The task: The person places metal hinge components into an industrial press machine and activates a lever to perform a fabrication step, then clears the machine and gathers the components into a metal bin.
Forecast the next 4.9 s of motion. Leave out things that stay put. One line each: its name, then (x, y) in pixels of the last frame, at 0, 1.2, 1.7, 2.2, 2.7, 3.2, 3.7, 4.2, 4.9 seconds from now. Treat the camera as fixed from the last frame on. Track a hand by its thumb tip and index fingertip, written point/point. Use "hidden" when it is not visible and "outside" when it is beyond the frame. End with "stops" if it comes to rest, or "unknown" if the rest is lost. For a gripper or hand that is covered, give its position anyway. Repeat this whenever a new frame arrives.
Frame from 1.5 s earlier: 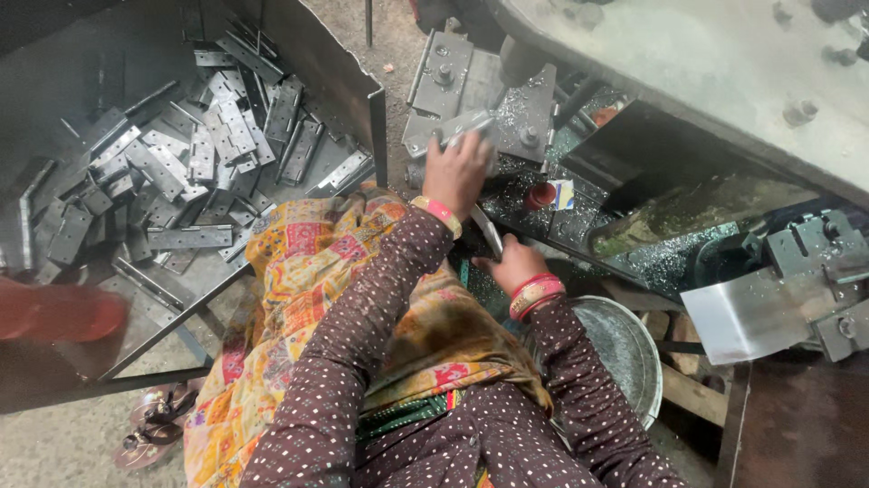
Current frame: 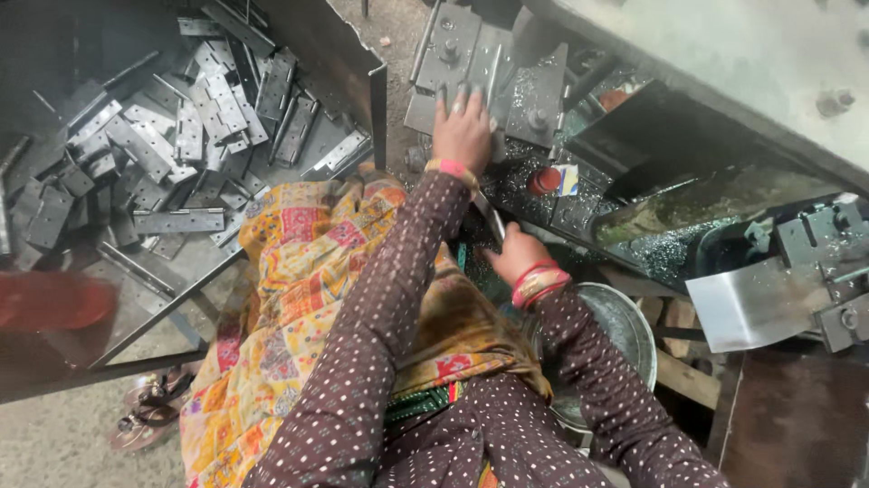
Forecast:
steel hinge: (487, 70) (485, 63) (485, 63) (485, 63) (487, 48) (490, 41) (492, 23) hidden hidden
steel hinge: hidden hidden (165, 115) (472, 126) (472, 108) (472, 104) (477, 82) (481, 64) (484, 50)
metal press lever: (490, 220) (484, 227) (488, 228) (489, 227) (486, 221) (486, 224) (488, 214) (486, 213) (476, 239)
left hand: (486, 123)/(481, 104) (281, 127)/(266, 106) (212, 121)/(210, 118) (475, 187)/(479, 170) (463, 159)/(461, 140) (469, 149)/(466, 128) (474, 127)/(466, 109) (475, 121)/(472, 104) (477, 99)/(475, 89)
right hand: (482, 256)/(510, 241) (477, 262)/(511, 251) (478, 262)/(511, 248) (476, 254)/(508, 246) (473, 254)/(508, 244) (474, 257)/(506, 248) (481, 249)/(509, 238) (478, 252)/(508, 237) (468, 273)/(494, 260)

